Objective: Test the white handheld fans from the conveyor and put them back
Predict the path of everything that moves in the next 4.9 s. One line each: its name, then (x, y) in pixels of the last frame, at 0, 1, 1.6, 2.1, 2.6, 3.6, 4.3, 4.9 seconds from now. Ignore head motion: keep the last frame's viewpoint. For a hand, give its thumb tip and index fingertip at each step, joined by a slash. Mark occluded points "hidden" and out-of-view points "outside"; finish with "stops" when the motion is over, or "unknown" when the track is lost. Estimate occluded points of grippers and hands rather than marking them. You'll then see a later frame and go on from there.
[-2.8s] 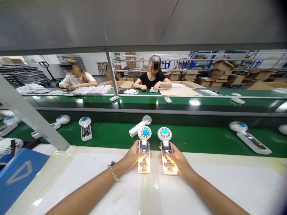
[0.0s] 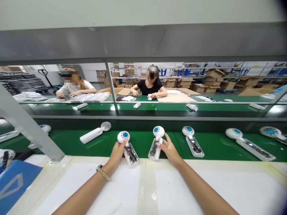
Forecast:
white handheld fan: (128, 149) (135, 134) stops
white handheld fan: (156, 144) (50, 126) stops
white handheld fan: (193, 142) (193, 142) (183, 141) (134, 148) (133, 149) (129, 153) stops
white handheld fan: (249, 145) (224, 137) (213, 140) (197, 150) (191, 148) (154, 155) stops
left hand: (128, 139)/(127, 141) (154, 149)/(152, 147) (172, 142)/(167, 139) (135, 150)/(133, 146) unknown
right hand: (159, 141)/(162, 133) (221, 142)/(225, 144) (204, 138)/(200, 142) (192, 145)/(190, 141) (192, 149)/(189, 143) (153, 155)/(152, 148) stops

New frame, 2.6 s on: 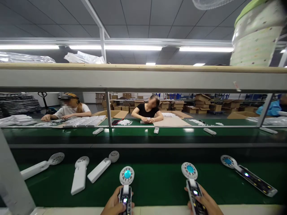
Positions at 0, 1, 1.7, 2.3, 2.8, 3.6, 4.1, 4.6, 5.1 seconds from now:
white handheld fan: (126, 201) (121, 209) (123, 210) (121, 211) (122, 210) (121, 211) (121, 212) (121, 211) outside
white handheld fan: (194, 190) (151, 204) (152, 203) (152, 204) (153, 203) (152, 202) (152, 202) (152, 204) outside
right hand: (195, 190)/(191, 180) (150, 203)/(150, 190) (150, 203)/(150, 191) (150, 205)/(151, 190) (150, 204)/(151, 190) (151, 211)/(152, 187) (150, 211)/(151, 188) (149, 213)/(152, 187) (160, 196)/outside

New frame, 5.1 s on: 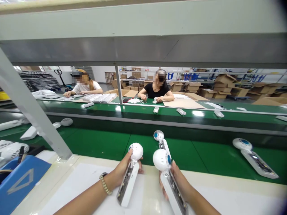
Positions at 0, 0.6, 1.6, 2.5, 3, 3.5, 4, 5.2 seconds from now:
white handheld fan: (130, 174) (123, 144) (31, 136) stops
white handheld fan: (170, 181) (76, 133) stops
white handheld fan: (163, 144) (163, 144) (142, 147) (150, 160) (147, 161) (149, 161) (151, 161) (152, 162)
white handheld fan: (254, 159) (254, 159) (242, 167) (166, 161) stops
left hand: (134, 149)/(142, 159) (123, 143)/(117, 136) (141, 144)/(136, 142) (150, 162)/(150, 152) (153, 163)/(150, 151) (153, 163)/(151, 152) (153, 165)/(150, 152) (154, 167)/(150, 152)
right hand: (169, 159)/(160, 177) (195, 149)/(198, 139) (209, 154)/(206, 153) (163, 160)/(163, 150) (163, 161)/(163, 150) (163, 161)/(163, 150) (163, 161)/(163, 150) (162, 165)/(163, 150)

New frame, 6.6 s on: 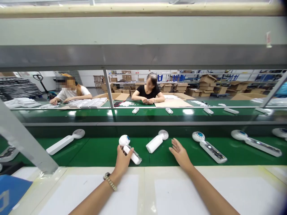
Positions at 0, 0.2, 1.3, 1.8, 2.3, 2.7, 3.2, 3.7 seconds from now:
white handheld fan: (130, 150) (129, 149) (102, 152) stops
white handheld fan: (209, 148) (207, 148) (151, 177) (152, 177) (151, 177) (151, 177) (151, 177) (152, 172)
left hand: (133, 147)/(125, 143) (136, 151)/(128, 140) (144, 167)/(148, 151) (143, 166)/(149, 151) (143, 164)/(148, 150) (142, 165)/(149, 151) (142, 165)/(149, 151) (143, 164)/(147, 149)
right hand: (171, 145)/(173, 139) (193, 143)/(195, 138) (151, 176)/(147, 167) (151, 177)/(147, 168) (150, 180)/(147, 168) (152, 184)/(147, 169) (151, 185)/(147, 168) (153, 174)/(150, 161)

